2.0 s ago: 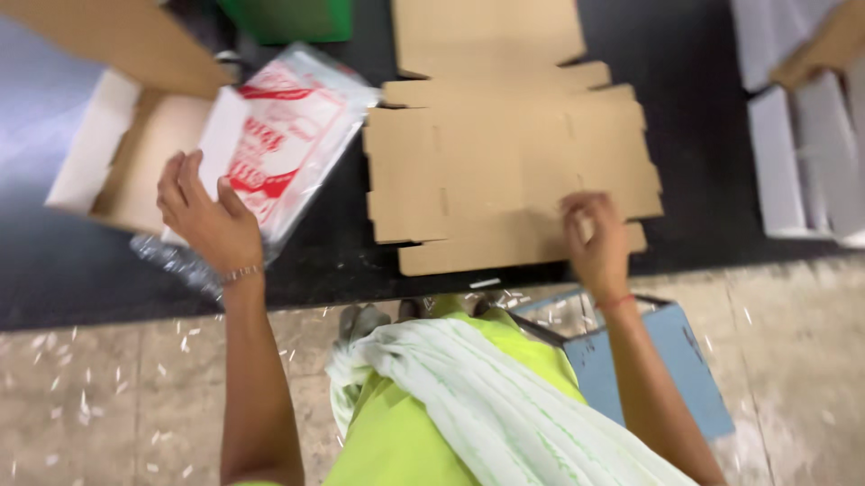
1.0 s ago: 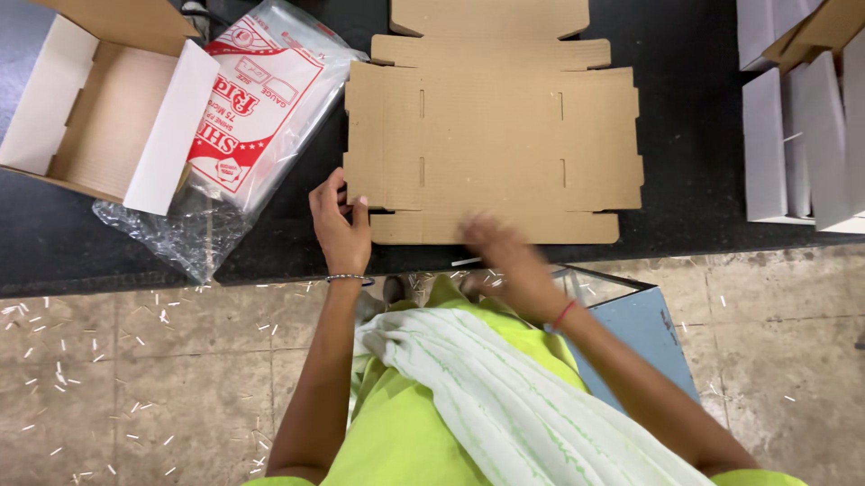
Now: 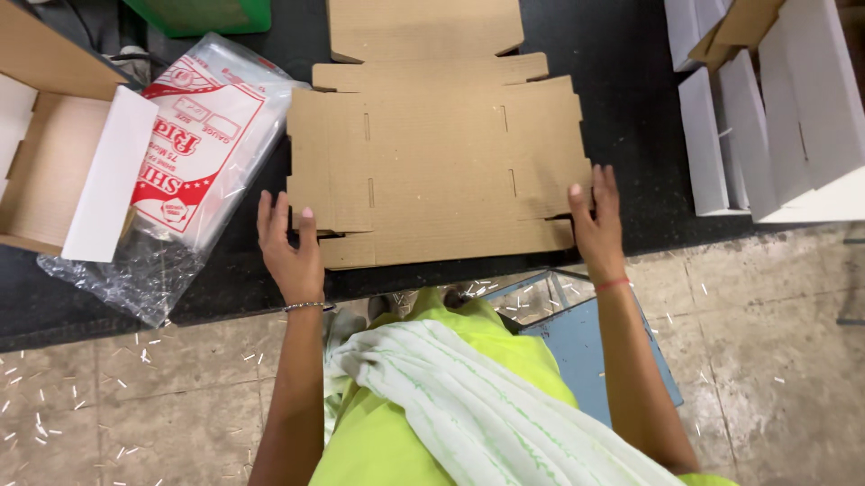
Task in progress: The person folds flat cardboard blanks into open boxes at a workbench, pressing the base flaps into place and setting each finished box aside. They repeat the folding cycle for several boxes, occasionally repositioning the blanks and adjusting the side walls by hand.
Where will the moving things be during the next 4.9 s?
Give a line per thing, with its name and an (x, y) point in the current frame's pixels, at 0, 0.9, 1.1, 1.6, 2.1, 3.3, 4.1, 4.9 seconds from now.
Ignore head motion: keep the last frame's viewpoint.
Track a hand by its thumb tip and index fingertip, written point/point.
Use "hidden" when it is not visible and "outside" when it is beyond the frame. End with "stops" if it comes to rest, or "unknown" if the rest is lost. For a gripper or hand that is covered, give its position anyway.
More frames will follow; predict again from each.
brown die-cut cardboard box blank: (437, 146) (450, 146) (455, 129) (452, 133) (445, 138) (433, 149) (421, 154) (438, 139)
left hand: (309, 212)/(283, 194) (351, 206)/(350, 200) (428, 217)/(407, 172) (385, 139)/(369, 124) (378, 109)/(348, 77) (318, 14)/(350, 57) (371, 267)/(372, 228) (299, 28)/(347, 44)
right hand: (575, 189)/(596, 166) (578, 195)/(579, 181) (482, 201)/(501, 159) (518, 132)/(506, 131) (494, 108)/(523, 80) (527, 37)/(492, 82) (432, 289)/(433, 264) (454, 234)/(440, 227)

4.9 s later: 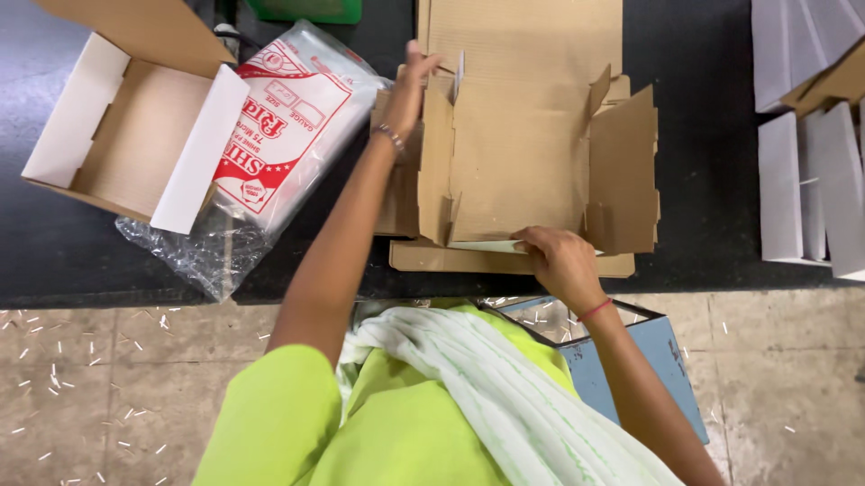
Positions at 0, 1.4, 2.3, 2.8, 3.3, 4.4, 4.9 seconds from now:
brown die-cut cardboard box blank: (520, 151) (516, 167) (575, 137) (577, 146) (522, 140) (541, 145) (545, 144)
left hand: (414, 30)/(445, 49) (459, 142)/(438, 107) (543, 205)/(523, 187) (528, 207)/(516, 198) (455, 199)/(462, 167) (514, 243)/(510, 236) (517, 243)/(508, 237)
right hand: (531, 247)/(518, 240) (506, 266)/(510, 248) (530, 214)/(553, 213) (525, 211)/(550, 216) (637, 204)/(615, 167) (608, 217)/(596, 202) (608, 221)/(589, 210)

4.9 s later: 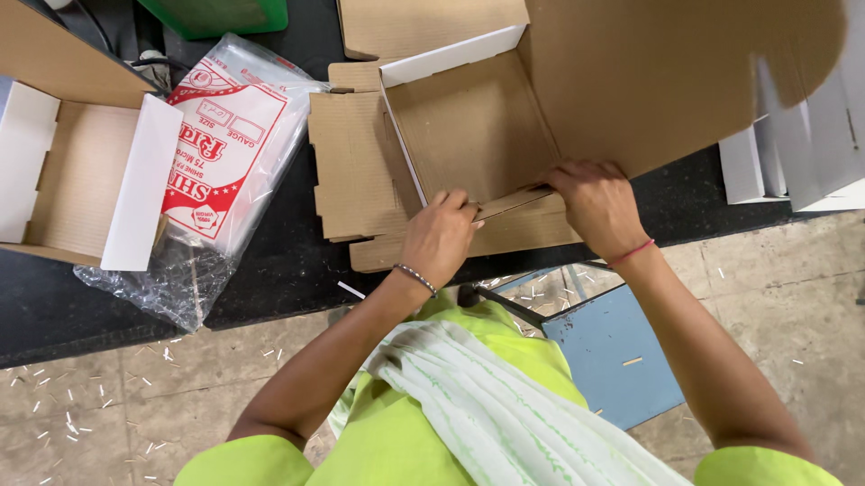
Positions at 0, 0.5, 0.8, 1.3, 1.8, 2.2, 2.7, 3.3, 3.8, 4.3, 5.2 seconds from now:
white and brown open cardboard box: (81, 162) (81, 162) (81, 162) (81, 162) (81, 162) (81, 162) (81, 162) (81, 162) (81, 162) (81, 162) (8, 210)
brown die-cut cardboard box blank: (484, 121) (475, 118) (471, 116) (479, 137) (480, 144) (354, 159) (48, 187) outside outside outside outside
left hand: (481, 225)/(471, 220) (479, 187)/(461, 181) (478, 182)/(466, 153) (504, 222)/(486, 214) (517, 217)/(505, 216) (410, 242)/(409, 235) (227, 255)/(212, 250) (16, 199)/(8, 185) (244, 221)/(238, 212) (387, 309)/(383, 312) outside
right hand: (566, 188)/(545, 180) (554, 181)/(540, 163) (548, 174)/(530, 140) (518, 216)/(528, 183) (522, 212)/(524, 180) (461, 239)/(453, 217) (470, 254)/(459, 247) (447, 249)/(441, 243) (547, 185)/(542, 177) (568, 170)/(569, 163) (162, 301)/(139, 296)

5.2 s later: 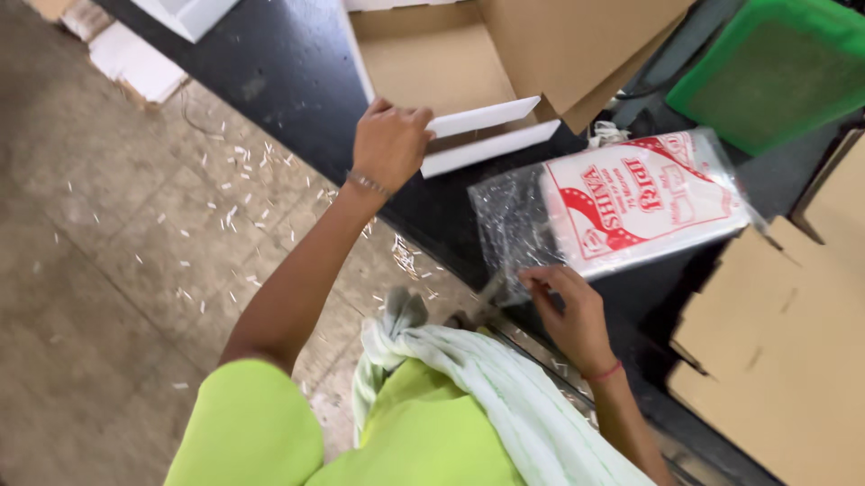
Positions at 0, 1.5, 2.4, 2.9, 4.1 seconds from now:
brown die-cut cardboard box blank: (439, 65) (469, 53) (682, 188) stops
brown die-cut cardboard box blank: (804, 351) (804, 351) (784, 350) (814, 359) (823, 355)
left hand: (433, 134)/(421, 131) (459, 138)/(458, 133) (673, 335)/(646, 293) (709, 349)/(685, 305) (719, 360)/(718, 336)
right hand: (532, 286)/(528, 272) (473, 331)/(469, 314) outside outside outside

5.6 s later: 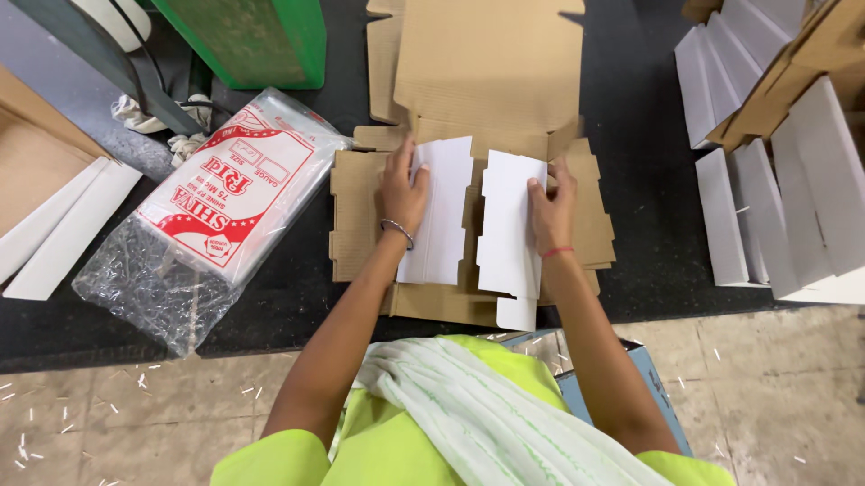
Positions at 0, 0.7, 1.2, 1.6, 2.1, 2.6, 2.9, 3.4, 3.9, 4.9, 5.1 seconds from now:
brown die-cut cardboard box blank: (477, 192) (476, 192) (467, 213) (470, 207) (471, 199) (472, 192) (473, 194) (468, 203) (475, 204) (522, 175) (523, 176)
left hand: (425, 163)/(412, 130) (450, 143)/(442, 144) (360, 124)/(385, 126) (421, 333)/(420, 296) (430, 292)/(424, 256) (368, 91)/(397, 99) (389, 85)/(432, 113) (406, 143)/(392, 120) (430, 177)/(400, 146) (505, 244)/(492, 221) (501, 246)/(491, 229)
right hand: (530, 179)/(555, 154) (515, 146)/(521, 151) (591, 179)/(566, 173) (491, 349)/(500, 330) (472, 323)/(462, 293) (484, 286)/(474, 278) (486, 287)/(474, 276) (479, 289)/(459, 267) (453, 296)/(455, 289) (506, 254)/(519, 241) (502, 254)/(511, 242)

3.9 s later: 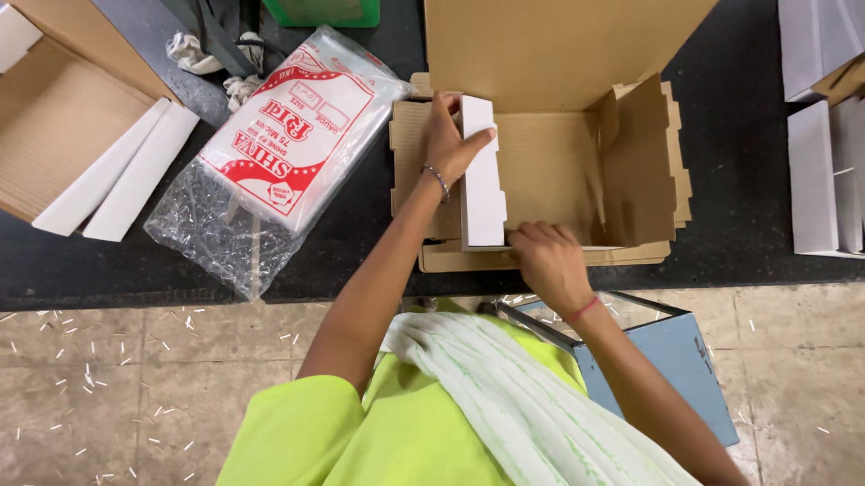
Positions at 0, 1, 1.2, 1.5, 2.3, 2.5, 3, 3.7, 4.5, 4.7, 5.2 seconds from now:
brown die-cut cardboard box blank: (543, 159) (599, 128) (600, 129) (592, 129) (551, 146) (554, 148) (581, 143) (576, 137) stops
left hand: (493, 128)/(463, 94) (574, 202)/(560, 177) (568, 204)/(556, 186) (565, 198)/(549, 189) (479, 191)/(484, 191) (467, 151)/(478, 138) (537, 230)/(530, 202) (527, 224)/(525, 217) (531, 216)/(526, 211) (533, 200)/(531, 185) (545, 191)/(543, 183)
right hand: (514, 254)/(517, 247) (571, 213)/(587, 201) (567, 214)/(578, 201) (571, 209)/(586, 203) (641, 211)/(640, 190) (615, 237)/(620, 211) (633, 229)/(620, 210) (625, 225)/(613, 209) (613, 222)/(601, 216) (613, 209)/(604, 196) (589, 210)/(586, 187)

